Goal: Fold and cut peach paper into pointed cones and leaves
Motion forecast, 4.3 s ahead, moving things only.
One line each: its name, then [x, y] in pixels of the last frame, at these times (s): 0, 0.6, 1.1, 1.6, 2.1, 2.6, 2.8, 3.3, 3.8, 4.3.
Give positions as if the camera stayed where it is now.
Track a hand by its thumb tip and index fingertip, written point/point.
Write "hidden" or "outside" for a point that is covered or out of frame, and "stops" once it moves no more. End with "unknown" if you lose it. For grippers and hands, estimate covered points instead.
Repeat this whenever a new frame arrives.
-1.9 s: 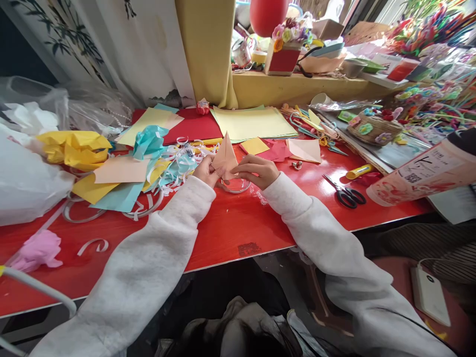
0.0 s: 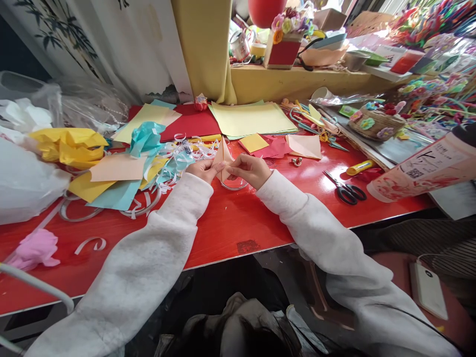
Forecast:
left hand: [227, 164]/[220, 173] [224, 160]/[219, 172] [222, 159]/[215, 173] [225, 160]/[220, 168] [228, 163]/[223, 167] [227, 163]/[222, 165] [228, 165]/[224, 163] [226, 162]/[220, 165] [230, 165]/[225, 165] [222, 158]/[217, 158]
right hand: [228, 169]/[234, 171] [227, 165]/[229, 171] [218, 175]/[223, 178] [226, 165]/[229, 172] [229, 163]/[233, 172] [224, 170]/[232, 176] [229, 164]/[235, 174] [223, 177]/[229, 180] [226, 171]/[227, 170] [228, 168]/[233, 169]

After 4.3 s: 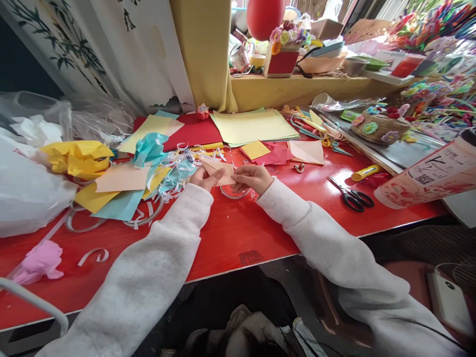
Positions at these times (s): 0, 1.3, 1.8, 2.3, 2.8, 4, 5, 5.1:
folded peach paper: [220, 174] [234, 178] [236, 178] [234, 181] [235, 182] stops
left hand: [224, 167]/[218, 167] [230, 176]/[229, 166] [227, 176]/[229, 166] [229, 177]/[230, 171] [230, 174]/[229, 177] [227, 170]/[224, 178] [223, 169]/[222, 172] [224, 171]/[224, 170]
right hand: [229, 177]/[234, 177] [240, 173]/[232, 166] [244, 171]/[237, 169] [234, 175]/[234, 173] [235, 175]/[234, 175] [235, 175]/[232, 176] [236, 171]/[234, 175] [238, 171]/[235, 174]

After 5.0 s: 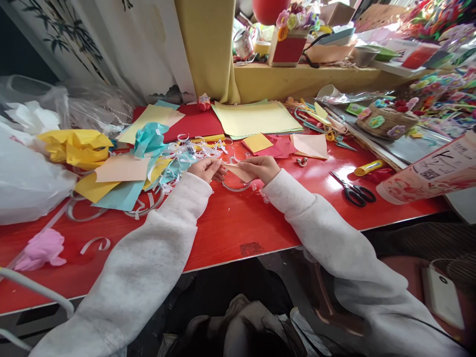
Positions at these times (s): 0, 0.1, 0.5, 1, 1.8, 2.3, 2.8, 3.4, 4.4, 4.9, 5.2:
folded peach paper: [239, 173] [240, 171] [239, 174] [238, 174] [235, 179] [232, 178] [229, 173] [232, 165] [230, 175] stops
left hand: [225, 160]/[224, 165] [226, 163]/[226, 162] [224, 164]/[225, 161] [229, 164]/[228, 164] [226, 167]/[227, 168] [223, 165]/[224, 166] [220, 159]/[217, 157] [235, 173]/[229, 162] [228, 178]/[234, 172] [235, 172]/[230, 168] [233, 171]/[228, 168]
right hand: [238, 164]/[236, 168] [240, 163]/[237, 167] [238, 166]/[237, 169] [236, 168]/[235, 169] [233, 173]/[229, 173] [232, 175]/[229, 177] unknown

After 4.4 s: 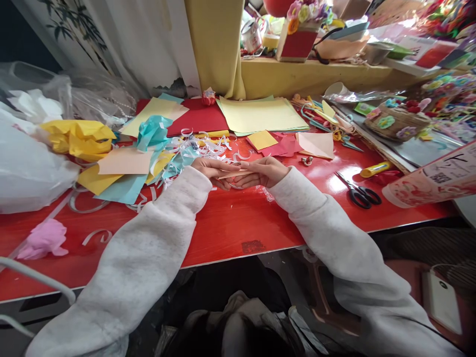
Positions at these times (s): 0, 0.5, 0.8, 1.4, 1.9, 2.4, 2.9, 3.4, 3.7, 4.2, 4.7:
folded peach paper: [234, 172] [233, 169] [234, 172] [233, 176] [229, 176] [227, 175] [230, 155] [231, 158] [228, 156] stops
left hand: [232, 174]/[238, 168] [239, 168]/[234, 164] [237, 167]/[232, 164] [237, 168]/[233, 165] [232, 166]/[227, 161] [232, 166]/[224, 155] [235, 162]/[228, 158] [240, 168]/[234, 173] [242, 168]/[234, 172] [240, 167]/[233, 171] [237, 164]/[231, 170]
right hand: [242, 169]/[235, 172] [239, 169]/[234, 171] [238, 175]/[234, 178] [240, 180]/[231, 187] [235, 186]/[231, 189] [233, 188]/[233, 193] [236, 178]/[233, 183] [234, 181]/[231, 185] [233, 185]/[230, 189] [233, 185]/[230, 190] [233, 179]/[232, 183]

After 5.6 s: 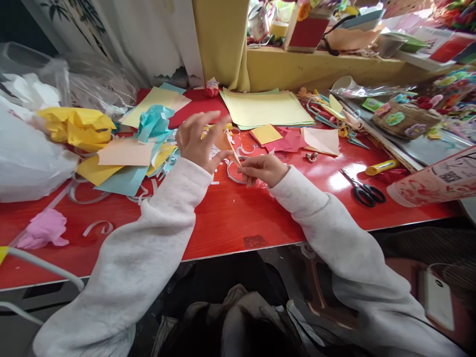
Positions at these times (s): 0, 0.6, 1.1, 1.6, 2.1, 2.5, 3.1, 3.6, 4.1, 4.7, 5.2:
folded peach paper: [231, 147] [241, 181] [249, 174] [241, 162] [241, 160] [242, 160] [242, 160] [240, 161] [239, 159] [241, 169] [241, 177]
left hand: [235, 153]/[228, 122] [237, 166]/[232, 165] [246, 169]/[243, 165] [244, 158]/[241, 162] [246, 168]/[244, 156] [244, 165]/[241, 157] [244, 168]/[238, 168] [240, 154]/[235, 161] [244, 162]/[235, 161] [244, 174]/[239, 167] [244, 165]/[237, 163]
right hand: [239, 171]/[238, 173] [250, 158]/[253, 161] [245, 160]/[245, 161] [244, 167]/[239, 169] [244, 163]/[243, 168] [242, 163]/[241, 169] [241, 163]/[244, 162] [240, 167]/[240, 166] [240, 162]/[240, 164] [237, 167]/[238, 171] [235, 176]/[233, 181]

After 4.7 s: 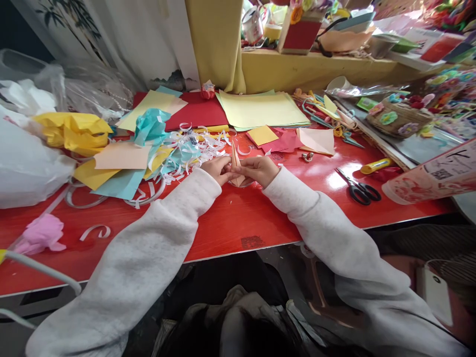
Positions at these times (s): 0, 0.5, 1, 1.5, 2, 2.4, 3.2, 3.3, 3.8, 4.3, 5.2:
folded peach paper: [237, 171] [238, 179] [242, 186] [243, 185] [241, 185] [241, 185] [239, 183] stops
left hand: [240, 175]/[235, 168] [240, 167]/[234, 165] [234, 166]/[229, 169] [228, 164]/[225, 171] [227, 163]/[220, 173] [234, 167]/[224, 173] [231, 172]/[226, 174] [230, 173]/[226, 173] [231, 166]/[226, 172] [230, 161]/[223, 170] [227, 163]/[223, 168]
right hand: [233, 169]/[235, 172] [231, 177]/[229, 182] [240, 189]/[238, 194] [237, 188]/[239, 193] [236, 188]/[238, 194] [234, 189]/[233, 193] [233, 187]/[235, 190] [234, 187]/[235, 190] [241, 191]/[238, 191] [240, 187]/[238, 188] [240, 188]/[236, 192]

